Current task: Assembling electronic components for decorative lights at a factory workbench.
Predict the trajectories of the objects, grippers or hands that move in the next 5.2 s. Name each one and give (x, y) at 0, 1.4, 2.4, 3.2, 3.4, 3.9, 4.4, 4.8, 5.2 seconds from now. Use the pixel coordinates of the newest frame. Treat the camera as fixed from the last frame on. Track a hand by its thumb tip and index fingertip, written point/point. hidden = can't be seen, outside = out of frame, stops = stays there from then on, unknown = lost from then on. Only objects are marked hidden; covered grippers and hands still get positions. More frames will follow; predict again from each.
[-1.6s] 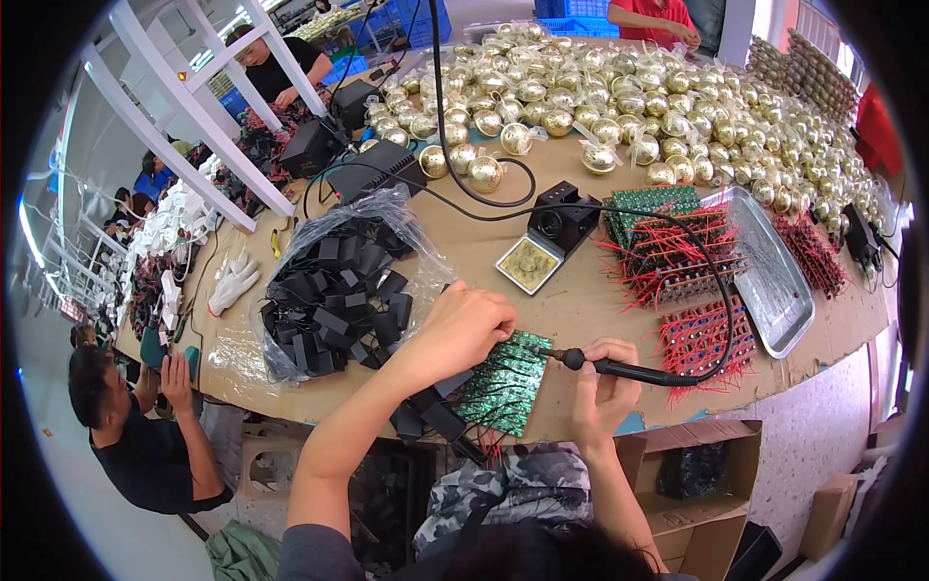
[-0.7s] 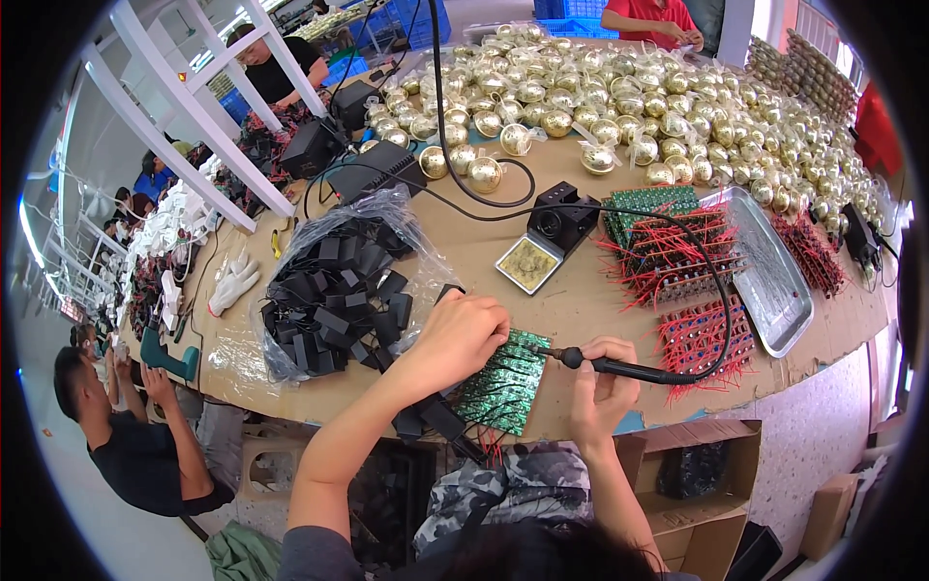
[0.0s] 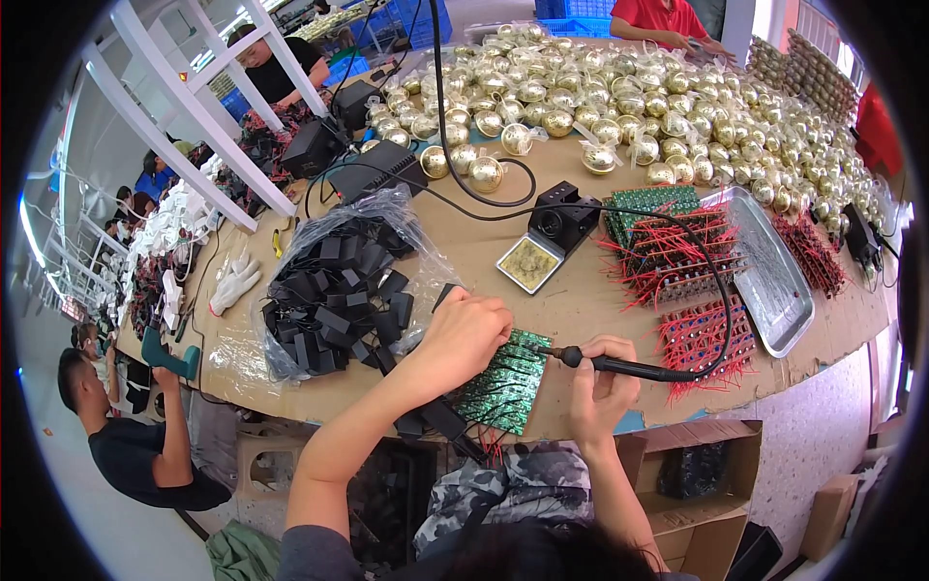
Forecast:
black soldering iron: (604, 363) (641, 371) (633, 371) (626, 371) (626, 374) (625, 372) (632, 371) (637, 373) (645, 370)
black battery holder with wires: (446, 295) (469, 310) (495, 299) (494, 299) (495, 299) (495, 298) (495, 297) (497, 299) (487, 311)
left hand: (500, 338)/(499, 337) (470, 286)/(471, 283) (519, 349)/(522, 343) (515, 347)/(516, 345) (515, 348)/(517, 344) (512, 348)/(517, 344) (513, 347)/(518, 344) (513, 347)/(518, 345) (494, 313)/(491, 297)
right hand: (583, 360)/(590, 350) (623, 369)/(633, 360) (616, 367)/(625, 358) (604, 369)/(613, 360) (602, 371)/(611, 364) (606, 368)/(614, 361) (612, 367)/(621, 358) (618, 369)/(625, 360) (628, 368)/(637, 360)

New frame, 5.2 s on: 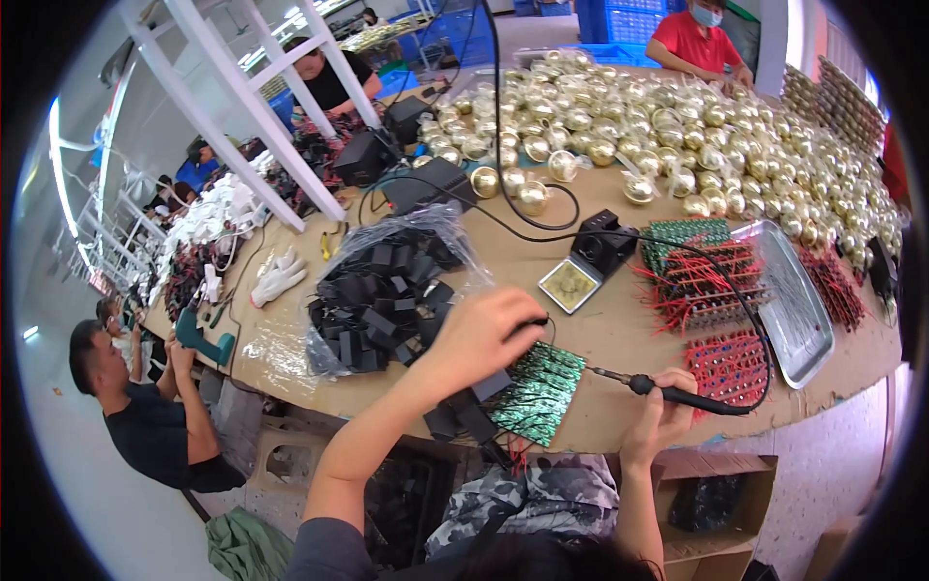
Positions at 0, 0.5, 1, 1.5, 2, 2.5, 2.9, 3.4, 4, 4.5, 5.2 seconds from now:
black soldering iron: (668, 392) (666, 393) (665, 394) (663, 389) (645, 378) (636, 379) (634, 379) (631, 377) (629, 378) (627, 381) (664, 394)
black battery holder with wires: hidden hidden (446, 256) (495, 298) (505, 301) stops
left hand: (532, 329)/(530, 314) (406, 246)/(399, 244) (441, 219)/(438, 224) (543, 341)/(547, 332) (549, 344)/(552, 340) stops
right hand: (652, 390)/(661, 382) (649, 390)/(658, 382) (648, 388)/(657, 382) (645, 384)/(655, 375) (628, 373)/(637, 366) (616, 375)/(625, 366) (615, 374)/(622, 365) (613, 372)/(621, 364) (611, 374)/(619, 366) (610, 380)/(618, 370) (645, 390)/(656, 382)

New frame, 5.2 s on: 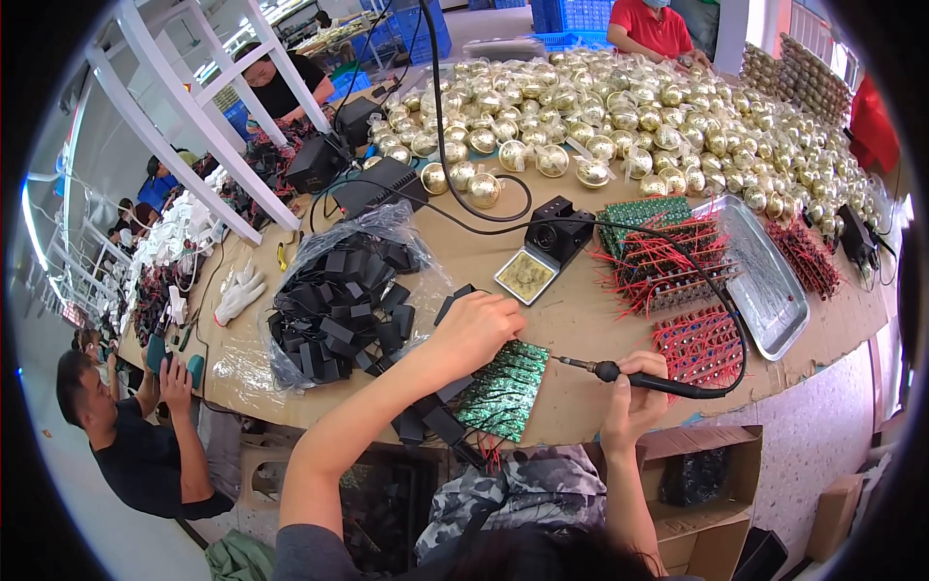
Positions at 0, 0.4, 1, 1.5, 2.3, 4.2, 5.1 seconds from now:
black soldering iron: (636, 379) (638, 378) (639, 380) (637, 376) (621, 372) (652, 372) (668, 357)
green circuit board with black battery holders attached: (504, 391) (504, 391) (504, 391) (504, 391) (504, 391) (506, 391) (467, 410)
left hand: (509, 339)/(511, 333) (520, 305)/(516, 300) (509, 305)/(506, 302) (531, 339)/(526, 330) (533, 336)/(527, 328) (525, 358)/(530, 335) (474, 374)/(491, 347)
right hand: (615, 376)/(626, 367) (617, 376)/(628, 367) (617, 376)/(629, 367) (620, 374)/(628, 365) (602, 370)/(610, 360) (633, 369)/(641, 360) (657, 353)/(655, 339)

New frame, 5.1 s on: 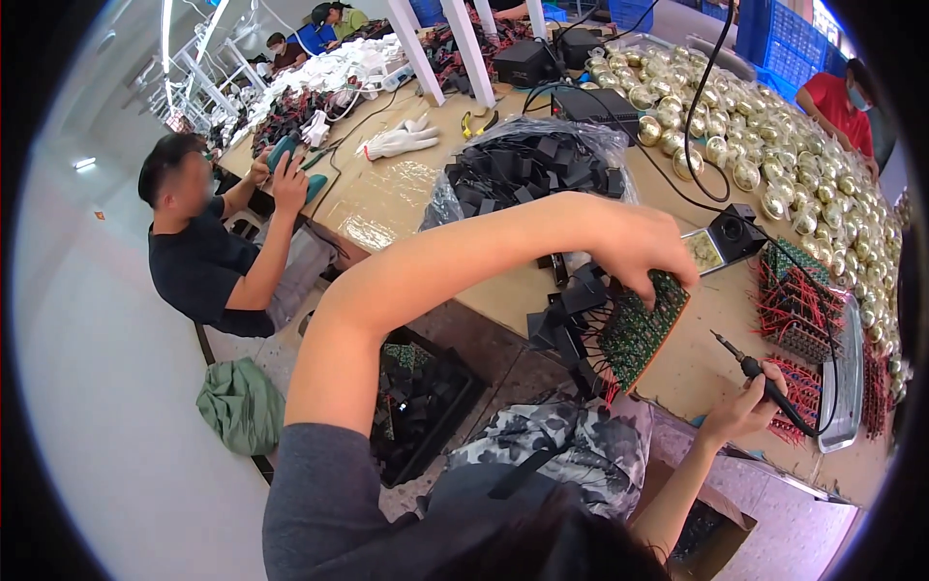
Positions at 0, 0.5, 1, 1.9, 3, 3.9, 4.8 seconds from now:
black soldering iron: (769, 386) (772, 379) (778, 375) hidden (766, 376) (748, 353) (733, 338)
green circuit board with black battery holders attached: (642, 328) (614, 142) (302, 304) (342, 485) (403, 325) (410, 394) hidden
left hand: (644, 305)/(669, 289) (589, 153)/(578, 92) (279, 317)/(263, 309) (340, 488)/(336, 499) (364, 296)/(362, 280) (393, 434)/(377, 422) unknown
right hand: (763, 377)/(768, 366) (768, 372)/(772, 359) (777, 370)/(778, 354) (782, 338)/(778, 327) (749, 362)/(760, 364) (737, 341)/(745, 340) (726, 329)/(730, 323)

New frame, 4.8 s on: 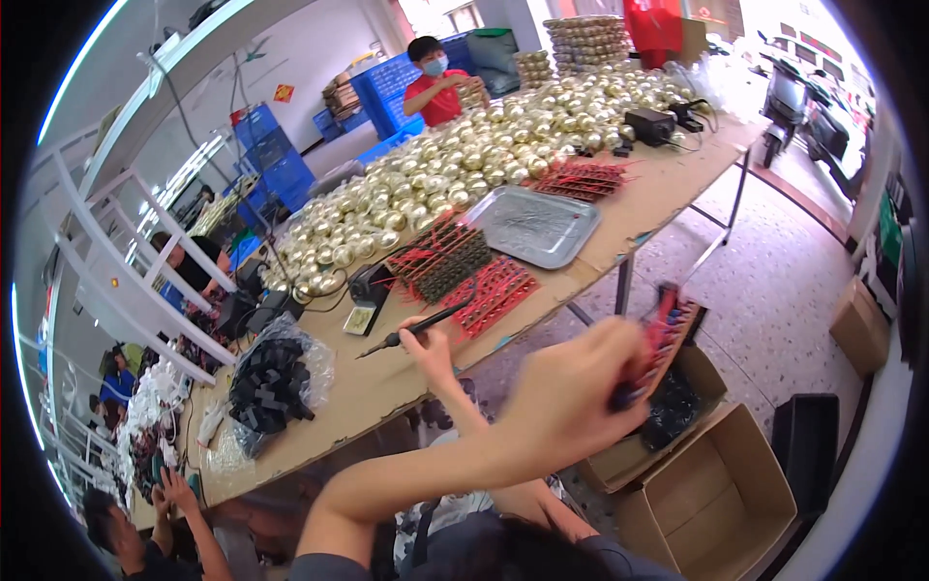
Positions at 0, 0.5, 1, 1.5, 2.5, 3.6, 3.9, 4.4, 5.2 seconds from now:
black soldering iron: (414, 328) (414, 326) (387, 351) (412, 339) (466, 321) (459, 323) (466, 323) (466, 318) (435, 348)
green circuit board with black battery holders attached: (660, 349) (689, 495) (689, 495) (689, 495) hidden hidden hidden hidden hidden
green circuit board with red wires: hidden hidden hidden (441, 182) (362, 372) (371, 379) (378, 384) stops
left hand: (637, 395)/(628, 366) (725, 426)/(721, 388) (490, 234)/(488, 234) (401, 144)/(392, 147) (343, 376)/(331, 357) (361, 388)/(378, 356) (369, 379)/(385, 351) (403, 392)/(354, 371) (359, 435)/(348, 429)
right hand: (401, 331)/(402, 325) (401, 332)/(402, 326) (392, 351)/(396, 337) (400, 345)/(401, 338) (455, 320)/(454, 314) (452, 323)/(453, 317) (462, 322)/(461, 314) (467, 318)/(464, 307) (429, 351)/(435, 345)

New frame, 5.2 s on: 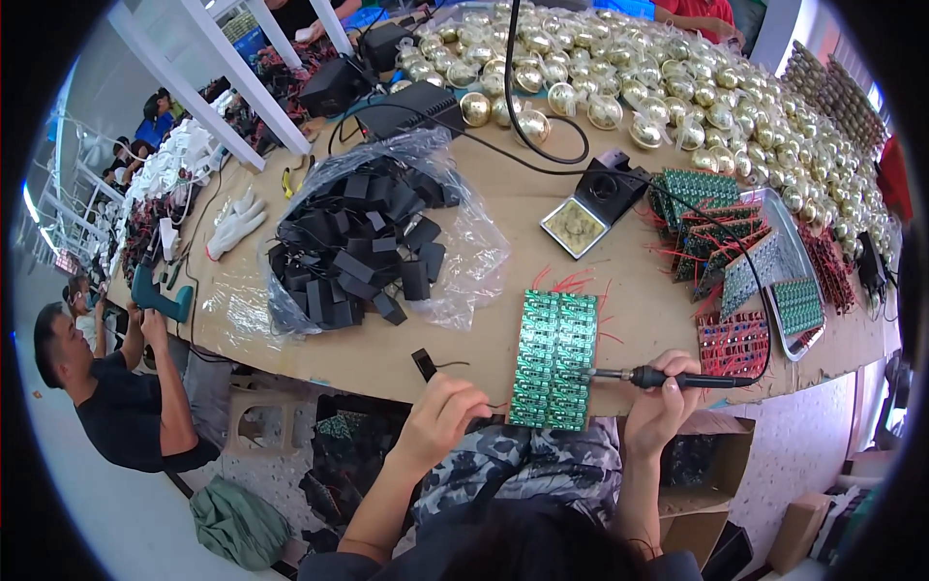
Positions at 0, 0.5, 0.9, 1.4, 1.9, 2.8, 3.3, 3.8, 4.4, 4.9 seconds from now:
black soldering iron: (675, 379) (633, 423) (642, 369) (629, 418) (624, 415) (636, 410) (687, 373) (682, 374) (661, 394) (672, 377)
green circuit board with red wires: (555, 360) (555, 360) (547, 325) stops
black battery holder with wires: (424, 365) (422, 368) (446, 358) (435, 357) (436, 362) (436, 362) (436, 362) (435, 363) (440, 378) (437, 391)
left hand: (484, 401)/(480, 398) (483, 421)/(481, 414) (511, 405)/(510, 397) (505, 395)/(500, 389) (501, 399)/(498, 393) (501, 396)/(499, 392) (500, 396)/(498, 394) (497, 418)/(492, 415) (504, 409)/(517, 394) (470, 419)/(483, 398)
right hand: (670, 381)/(671, 367) (622, 417)/(628, 407) (627, 359)/(636, 351) (614, 420)/(622, 409) (606, 415)/(612, 404) (622, 411)/(627, 400) (679, 372)/(682, 363) (675, 373)/(679, 364) (649, 398)/(655, 386) (661, 378)/(661, 369)

